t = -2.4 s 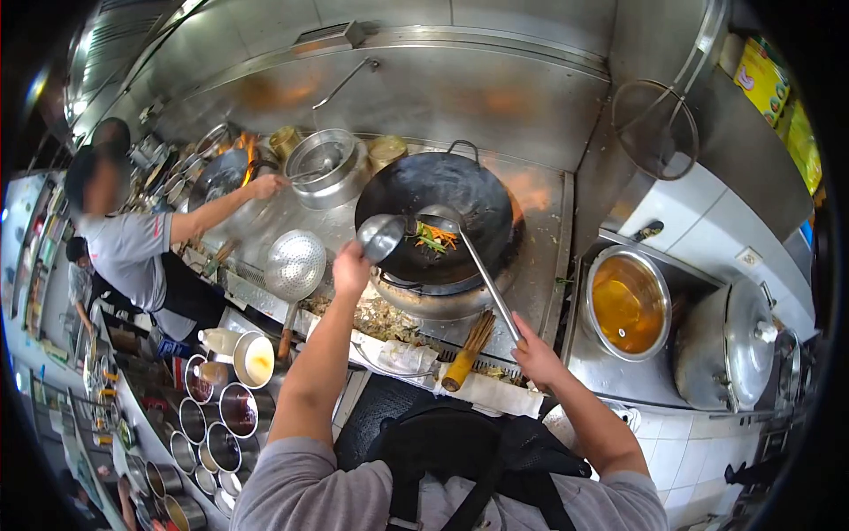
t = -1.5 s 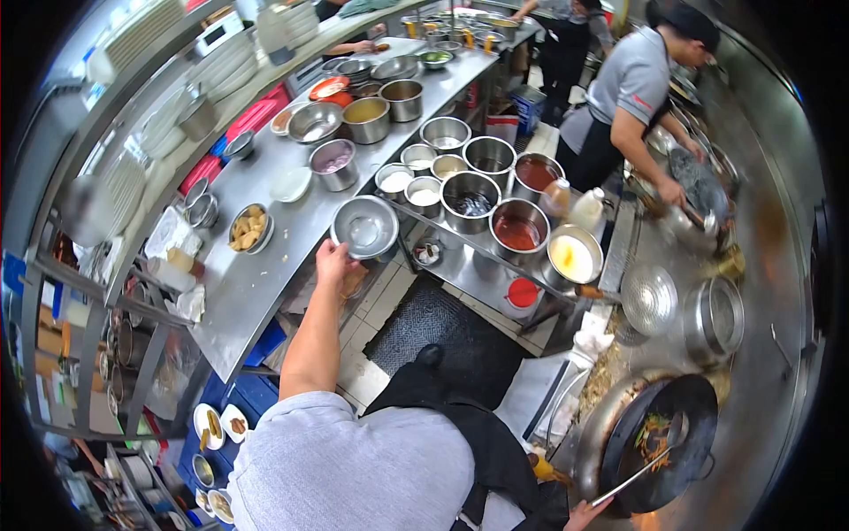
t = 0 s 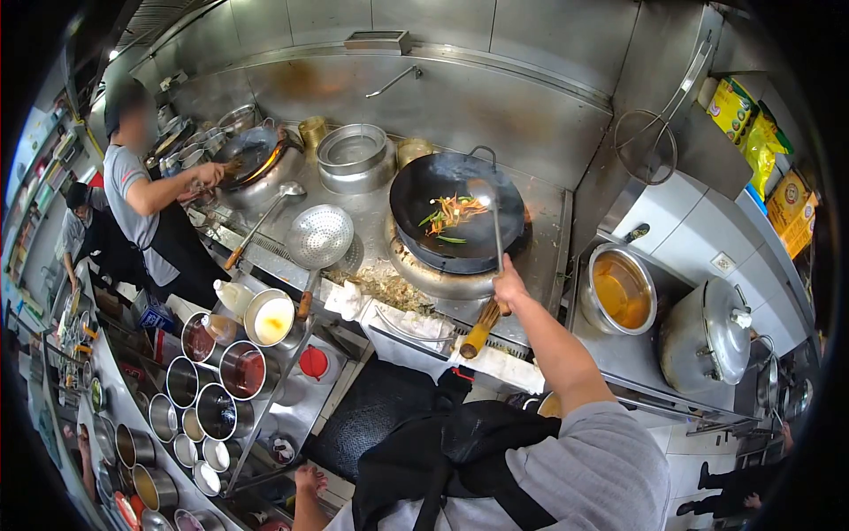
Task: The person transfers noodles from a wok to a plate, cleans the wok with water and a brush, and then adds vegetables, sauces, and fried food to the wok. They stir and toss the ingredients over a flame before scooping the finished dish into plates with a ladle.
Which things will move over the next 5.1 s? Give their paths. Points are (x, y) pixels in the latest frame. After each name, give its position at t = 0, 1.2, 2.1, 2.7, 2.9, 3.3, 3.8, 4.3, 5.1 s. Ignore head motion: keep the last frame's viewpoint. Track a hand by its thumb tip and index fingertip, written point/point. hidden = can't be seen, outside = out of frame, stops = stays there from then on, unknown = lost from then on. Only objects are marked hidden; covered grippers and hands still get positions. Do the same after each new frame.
long steel ladle with wooden handle: (497, 232) (374, 226) (196, 354) (178, 352) (181, 328) (367, 227) (519, 223) (475, 191) (376, 139)
left hand: (313, 463)/(313, 463) (292, 445)/(294, 441) (333, 487)/(335, 483) (316, 491)/(316, 485) (314, 493)/(314, 491) (308, 457)/(308, 449) (356, 383)/(359, 380) (444, 254)/(443, 249) (302, 258)/(306, 254)
right hand: (497, 278)/(506, 251) (401, 318)/(406, 285) (221, 383)/(214, 353) (198, 355)/(192, 348) (211, 331)/(199, 327) (408, 260)/(395, 241) (520, 268)/(530, 240) (491, 239)/(492, 208) (381, 178)/(387, 154)

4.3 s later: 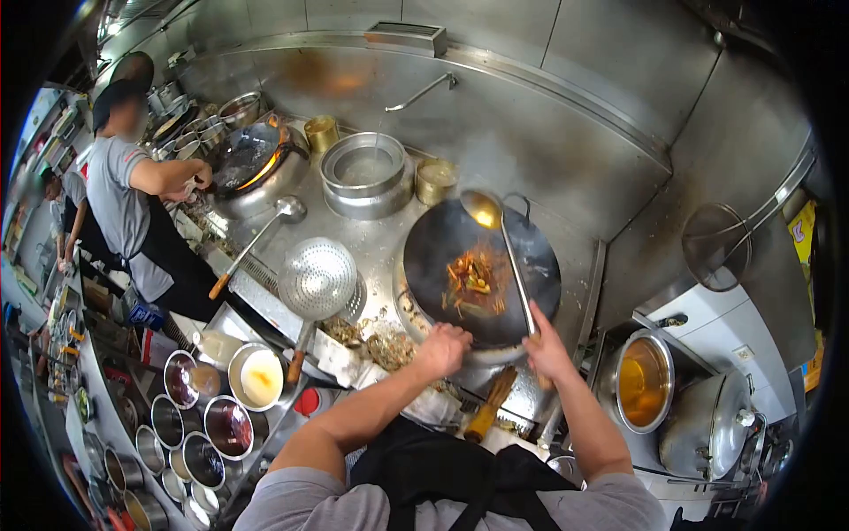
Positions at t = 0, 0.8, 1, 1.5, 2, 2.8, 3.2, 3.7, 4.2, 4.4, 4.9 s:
long steel ladle with wooden handle: (515, 272) (393, 168) (349, 172) (472, 171) (538, 250) (293, 398) (286, 410) (277, 405) (310, 385) (371, 373) (348, 400)
left hand: (464, 345)/(464, 338) (292, 328)/(297, 322) (286, 329)/(291, 322) (289, 336)/(294, 330) (346, 371)/(350, 358) (288, 428)/(267, 402) (285, 428)/(266, 403) (284, 423)/(265, 399) (297, 427)/(269, 396) (300, 425)/(270, 395) (313, 447)/(287, 424)
right hand: (524, 339)/(532, 298) (396, 223)/(406, 191) (347, 182)/(351, 177) (456, 200)/(476, 188) (533, 354)/(548, 315) (371, 436)/(333, 409) (358, 458)/(322, 426) (333, 466)/(322, 424) (377, 444)/(360, 410) (434, 447)/(418, 406) (421, 459)/(397, 415)

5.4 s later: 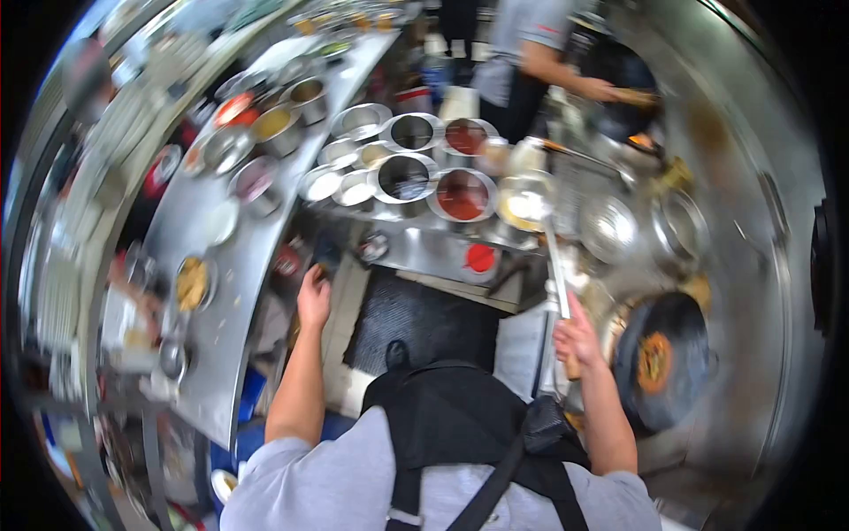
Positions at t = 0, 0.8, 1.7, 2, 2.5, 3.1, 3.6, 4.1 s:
long steel ladle with wooden handle: (553, 259) (532, 252) (536, 260) (530, 247) (574, 257) (665, 405) (663, 393) (661, 389)
medium steel bowl: (194, 284) (195, 283) (285, 219) (337, 224) (424, 237) (615, 291) (651, 267) (646, 248)
golden fried food pieces: (191, 284) (194, 284) (284, 222) (335, 225) (419, 236) (613, 289) (650, 264) (646, 246)
left hand: (325, 282)/(315, 264) (200, 300)/(200, 300) (267, 245)/(263, 242) (313, 243)/(308, 241) (390, 250)/(386, 245) (587, 285)/(585, 280) (630, 252)/(630, 247) (628, 229)/(630, 224)
right hand: (559, 322)/(570, 288) (538, 300)/(549, 274) (529, 317)/(548, 283) (536, 301)/(540, 278) (557, 317)/(572, 291) (628, 451)/(654, 429) (615, 432)/(643, 420) (618, 416)/(644, 411)

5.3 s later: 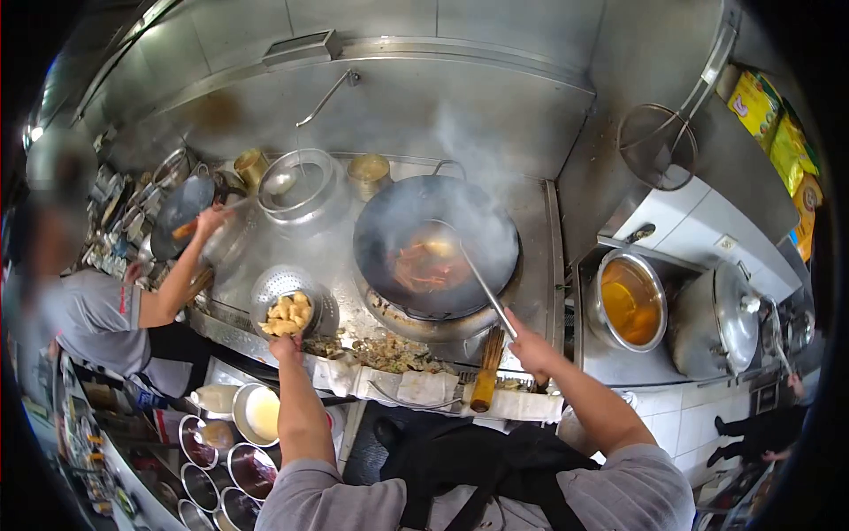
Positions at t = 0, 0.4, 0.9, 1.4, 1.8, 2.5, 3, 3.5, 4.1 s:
long steel ladle with wooden handle: (482, 283) (494, 287) (473, 284) (254, 396) (183, 462) (165, 461) (246, 379) (483, 278) (475, 295)
medium steel bowl: (287, 313) (284, 315) (284, 315) (284, 315) (284, 315) (284, 315) (284, 315) (282, 311) (305, 269)
golden fried food pieces: (287, 315) (283, 315) (283, 315) (283, 315) (283, 315) (283, 315) (283, 315) (284, 310) (303, 271)
left hand: (289, 328)/(282, 325) (312, 374)/(307, 366) (344, 480)/(343, 473) (320, 479)/(322, 469) (307, 515)/(306, 502) (310, 512)/(308, 497) (294, 469)/(298, 454) (281, 329)/(281, 326) (288, 294)/(285, 296)
right hand: (515, 346)/(510, 310) (535, 355)/(535, 323) (486, 359)/(493, 328) (329, 463)/(321, 432) (223, 480)/(203, 456) (181, 471)/(181, 451) (306, 463)/(306, 410) (493, 342)/(501, 303) (505, 349)/(504, 313)

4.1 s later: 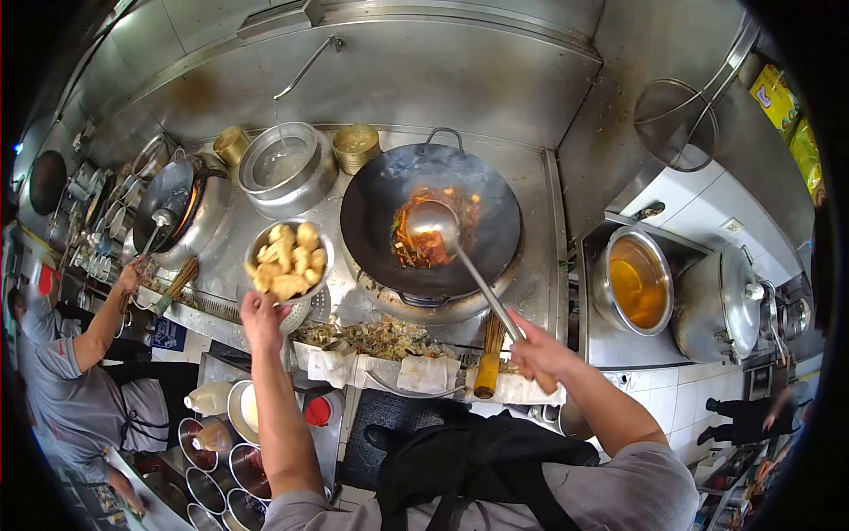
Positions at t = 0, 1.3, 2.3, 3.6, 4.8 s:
long steel ladle with wooden handle: (479, 281) (464, 243) (527, 273) (480, 329) (484, 312)
medium steel bowl: (289, 260) outside hidden hidden hidden
black wok: (430, 222) (430, 222) (430, 222) (423, 251) (433, 227)
golden fried food pieces: (288, 260) (436, 237) (436, 237) (423, 246) (415, 230)
sliced mixed vegetables: (424, 239) hidden (408, 231) hidden hidden
left hand: (272, 289)/(270, 292) outside (412, 304)/(412, 300) (438, 333)/(417, 339) (448, 326)/(432, 326)
right hand: (513, 341)/(510, 301) (476, 288)/(469, 268) (562, 339)/(560, 298) (552, 402)/(536, 353) (545, 374)/(527, 330)

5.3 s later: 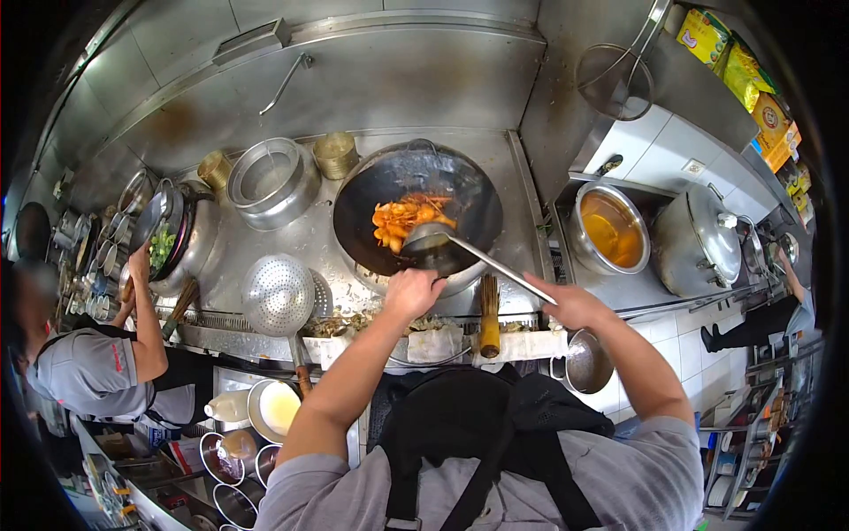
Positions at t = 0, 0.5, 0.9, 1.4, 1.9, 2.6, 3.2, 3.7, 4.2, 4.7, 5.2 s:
long steel ladle with wooden handle: (488, 262) (480, 274) (480, 262) (486, 251) (483, 251) (501, 248) (236, 354) (211, 460) (201, 464) (237, 360) (442, 225)
black wok: (418, 211) (415, 212) (414, 223) (424, 252) (416, 220) (416, 205) stops
white cloth: (326, 350) (326, 350) (326, 350) (326, 350) (326, 350) (344, 345) (311, 411) (337, 485) (334, 479) (333, 450) (352, 345)
golden fried food pieces: (409, 218) (405, 222) (405, 207) (412, 201) (407, 202) (411, 219) stops
left hand: (445, 282)/(429, 286) (451, 280)/(435, 285) (446, 294)/(429, 301) (466, 323)/(445, 327) (451, 293)/(433, 301) (356, 342)/(327, 329) (303, 422)/(290, 399) (322, 490)/(325, 477) (322, 484)/(322, 470) (315, 449)/(321, 436) (342, 336)/(351, 331)
right hand: (551, 305)/(529, 267) (550, 315)/(529, 277) (542, 315)/(524, 275) (554, 309)/(536, 266) (541, 314)/(527, 275) (534, 311)/(531, 287) (329, 402)/(306, 366) (241, 454)/(219, 442) (217, 460)/(208, 444) (320, 384)/(300, 360) (475, 273)/(471, 237)

